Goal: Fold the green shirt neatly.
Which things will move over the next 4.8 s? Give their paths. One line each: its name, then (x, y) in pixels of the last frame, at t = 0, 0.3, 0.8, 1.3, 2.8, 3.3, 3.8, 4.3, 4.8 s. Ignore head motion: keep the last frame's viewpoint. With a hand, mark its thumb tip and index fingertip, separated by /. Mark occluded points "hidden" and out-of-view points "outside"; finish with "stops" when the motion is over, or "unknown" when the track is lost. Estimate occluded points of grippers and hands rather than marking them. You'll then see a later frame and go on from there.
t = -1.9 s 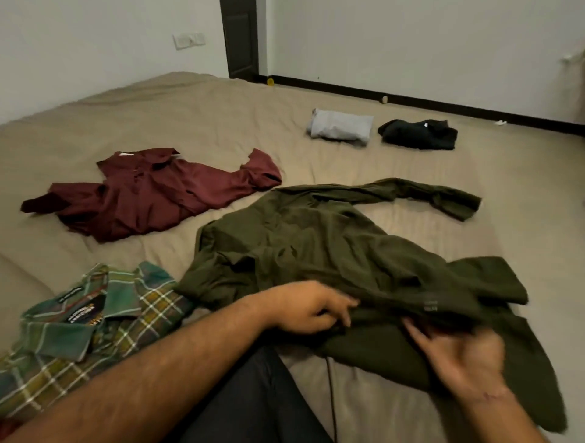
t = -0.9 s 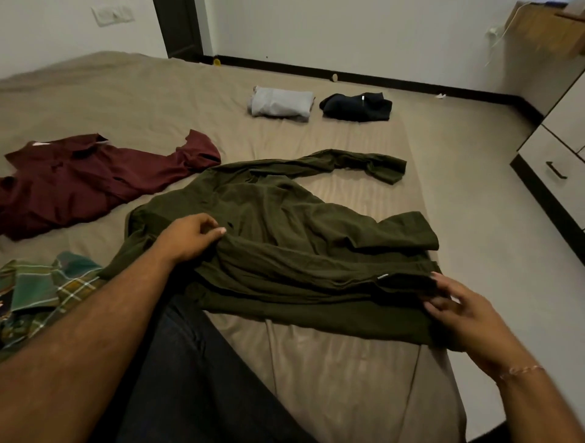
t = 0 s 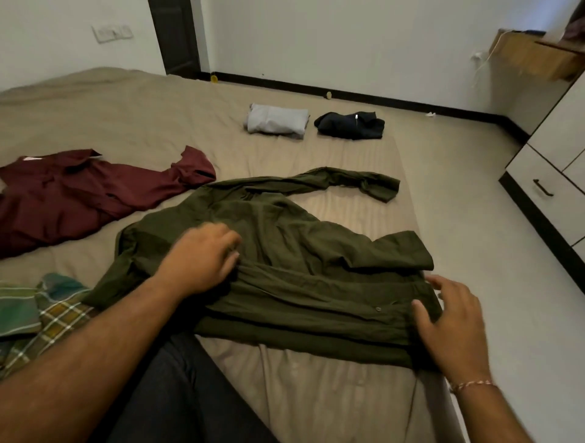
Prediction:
olive green shirt: (279, 265) (272, 264) (286, 268) (301, 262) (292, 285) (279, 278) (274, 282) (282, 286) (267, 274)
left hand: (237, 255)/(234, 245) (242, 270)/(243, 258) (255, 192)/(264, 194) (257, 198)/(252, 188) (295, 277)/(301, 265) (396, 306)/(391, 260) (393, 298)/(376, 263) (270, 264)/(270, 242) (247, 254)/(230, 222)
right hand: (415, 303)/(427, 280) (383, 298)/(387, 285) (393, 235)/(395, 225) (437, 221)/(432, 221) (394, 266)/(395, 244) (410, 260)/(415, 267) (449, 278)/(454, 275) (320, 269)/(324, 249) (335, 228)/(335, 200)

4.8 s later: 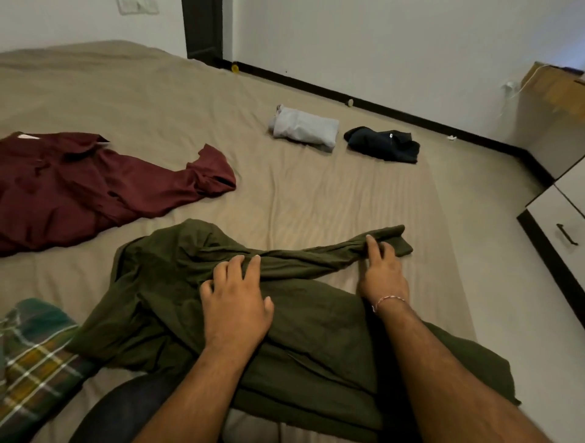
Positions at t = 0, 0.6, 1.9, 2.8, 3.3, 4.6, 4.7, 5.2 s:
olive green shirt: (288, 320) (294, 331) (296, 341) (272, 332) (270, 346) (338, 365) (325, 363) (320, 359)
left hand: (270, 296)/(254, 255) (234, 269)/(235, 241) outside/(468, 363) (401, 386)/(379, 365) (468, 418)/(475, 351) (402, 353)/(408, 348) (389, 364)/(385, 348) (422, 398)/(414, 352)
right hand: (369, 270)/(372, 237) (444, 261)/(440, 266) (481, 380)/(478, 385) (472, 368)/(466, 345) (381, 370)/(392, 325) (417, 365)/(404, 352) (407, 367)/(391, 354) (423, 366)/(429, 347)

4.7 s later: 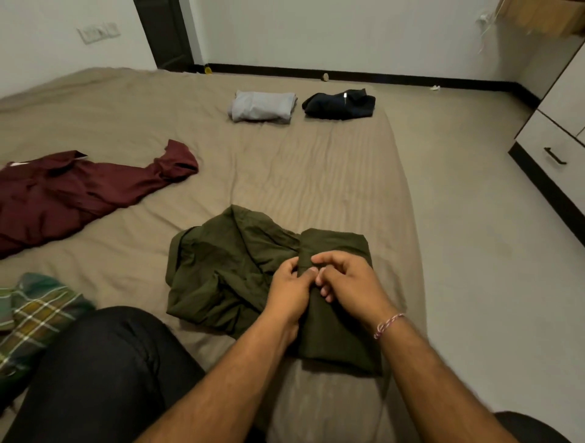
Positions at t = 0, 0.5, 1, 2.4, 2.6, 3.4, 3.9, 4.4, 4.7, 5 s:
olive green shirt: (261, 279) (256, 276) (255, 279) (236, 213) (249, 281) (274, 278) outside outside outside outside
left hand: (317, 273)/(316, 263) (330, 284)/(321, 252) (349, 299)/(315, 257) (226, 250)/(248, 235) (171, 260)/(196, 262) (242, 255)/(248, 258) outside outside outside outside
right hand: (326, 269)/(311, 260) (346, 268)/(364, 259) (345, 260)/(342, 261) (273, 275)/(263, 227) (266, 326)/(259, 297) (311, 266)/(307, 254) (45, 244)/(39, 239) outside outside outside

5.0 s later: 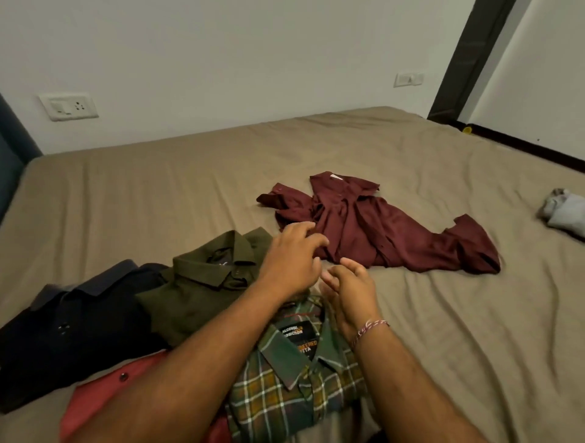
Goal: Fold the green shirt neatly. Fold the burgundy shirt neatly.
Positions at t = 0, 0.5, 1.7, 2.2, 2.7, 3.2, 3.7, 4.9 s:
burgundy shirt: (370, 228) (394, 252) outside outside outside outside outside outside
left hand: (318, 259)/(327, 241) (468, 334)/(489, 317) outside outside unknown
right hand: (330, 272)/(336, 263) (485, 289)/(456, 286) outside outside unknown

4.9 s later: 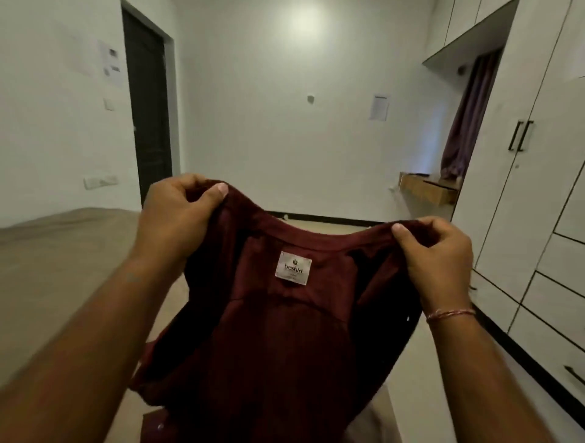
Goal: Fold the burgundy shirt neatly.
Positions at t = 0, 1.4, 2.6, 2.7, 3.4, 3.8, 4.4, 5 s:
burgundy shirt: (283, 338) (257, 433) (258, 438) (259, 434) (260, 435) (266, 439) stops
left hand: (220, 182)/(223, 184) outside outside outside outside outside outside outside
right hand: (399, 223)/(405, 226) outside outside outside outside outside outside outside

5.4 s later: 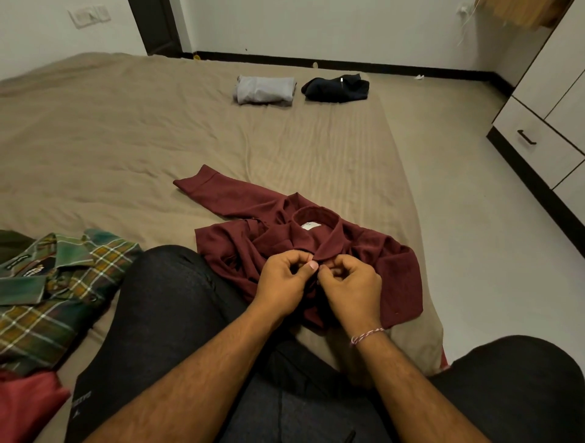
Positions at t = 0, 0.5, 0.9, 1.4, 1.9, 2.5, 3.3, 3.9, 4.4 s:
burgundy shirt: (306, 244) (306, 242) (308, 244) (304, 247) (305, 243) (305, 236) (295, 244) (320, 203) (302, 228)
left hand: (313, 264)/(318, 264) (314, 258)/(319, 264) (317, 268)/(319, 273) (311, 276)/(307, 282) (312, 266)/(317, 270) (311, 259)/(312, 251) (286, 162)/(295, 157) (305, 159)/(313, 148) (313, 265)/(315, 251)
right hand: (322, 265)/(323, 270) (322, 262)/(329, 272) (325, 268)/(332, 277) (321, 279)/(327, 283) (320, 267)/(320, 271) (315, 259)/(315, 246) (361, 201)/(367, 207) (368, 163)/(370, 162) (339, 273)/(336, 272)

